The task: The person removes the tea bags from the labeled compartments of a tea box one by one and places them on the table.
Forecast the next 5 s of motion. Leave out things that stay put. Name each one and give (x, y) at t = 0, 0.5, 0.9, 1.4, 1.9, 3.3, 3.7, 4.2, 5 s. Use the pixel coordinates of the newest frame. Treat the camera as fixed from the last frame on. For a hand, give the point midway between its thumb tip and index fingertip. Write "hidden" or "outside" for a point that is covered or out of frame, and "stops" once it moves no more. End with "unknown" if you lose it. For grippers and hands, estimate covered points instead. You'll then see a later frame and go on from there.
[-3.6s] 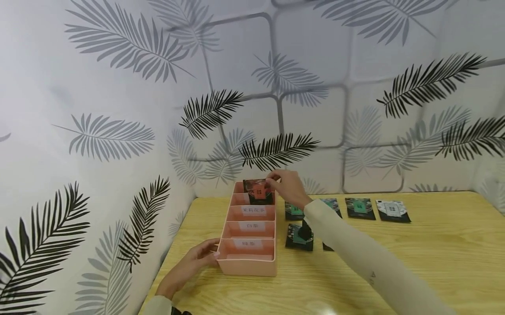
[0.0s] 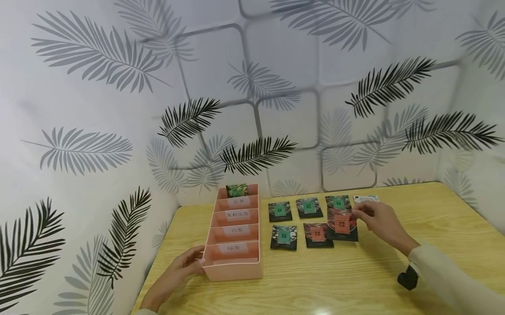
red tea bag: (342, 225) (350, 231) (351, 233) (350, 234) (350, 235) (343, 229) stops
right hand: (345, 208) (352, 214) (351, 216) (350, 217) (352, 215) (315, 195) (299, 192) (283, 191) (258, 185)

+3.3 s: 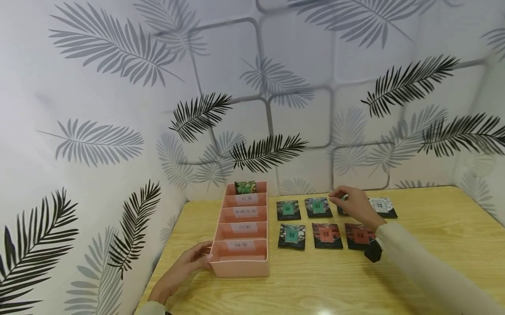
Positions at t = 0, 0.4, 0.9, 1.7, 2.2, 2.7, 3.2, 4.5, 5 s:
green tea bag: (245, 187) (245, 187) (245, 187) (245, 187) (245, 187) (246, 186) (245, 187) (252, 182) (258, 179)
right hand: (325, 195) (309, 192) (292, 189) (267, 183) (259, 182) (255, 181) (253, 184) (258, 174) (266, 171)

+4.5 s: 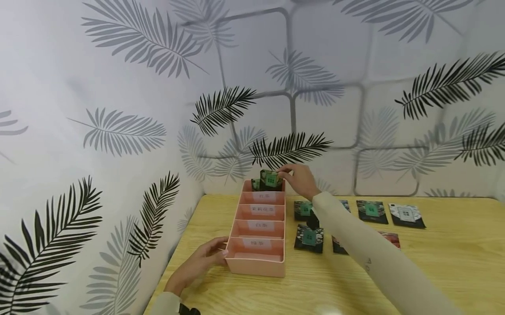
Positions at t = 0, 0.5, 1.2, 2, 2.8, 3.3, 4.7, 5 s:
green tea bag: (271, 180) (277, 178) (296, 183) (321, 196) (345, 208) (369, 215) (430, 241) (436, 248)
right hand: (277, 173) (285, 169) (303, 173) (327, 185) (349, 195) (372, 200) (423, 216) (425, 223)

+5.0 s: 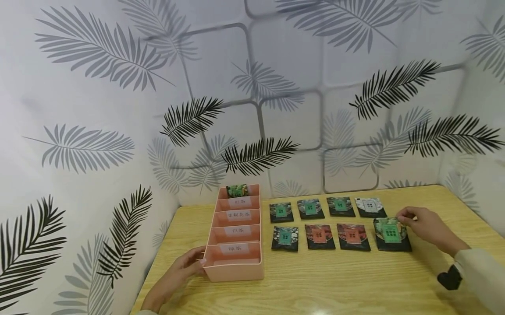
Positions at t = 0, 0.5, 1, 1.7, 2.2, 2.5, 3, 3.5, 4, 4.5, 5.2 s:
right hand: (385, 212) (385, 215) (385, 217) (381, 209) (370, 202) (358, 198) (336, 195) (320, 193) (304, 192) (290, 190) (271, 191)

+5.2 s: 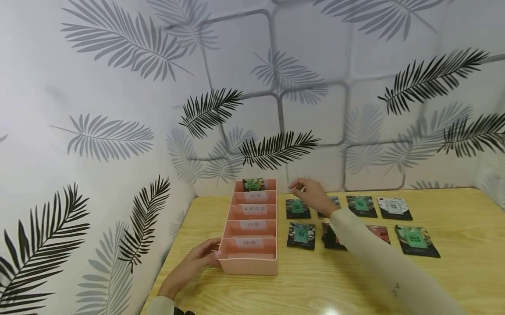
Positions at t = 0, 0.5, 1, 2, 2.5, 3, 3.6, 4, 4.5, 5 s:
green tea bag: (253, 185) (253, 185) (253, 185) (253, 184) (254, 185) (254, 183) (261, 176) (266, 177) (277, 185) (284, 194)
right hand: (288, 187) (277, 184) (266, 182) (259, 178) (259, 182) (260, 176) (268, 169) (274, 170) (286, 176) (293, 184)

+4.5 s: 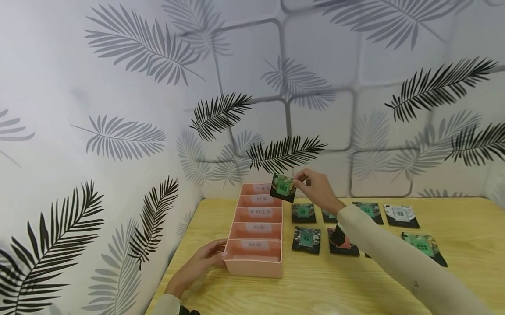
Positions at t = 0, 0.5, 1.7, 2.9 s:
green tea bag: (283, 188) (290, 197) (307, 233) (310, 273)
right hand: (292, 179) (298, 188) (315, 219) (316, 250)

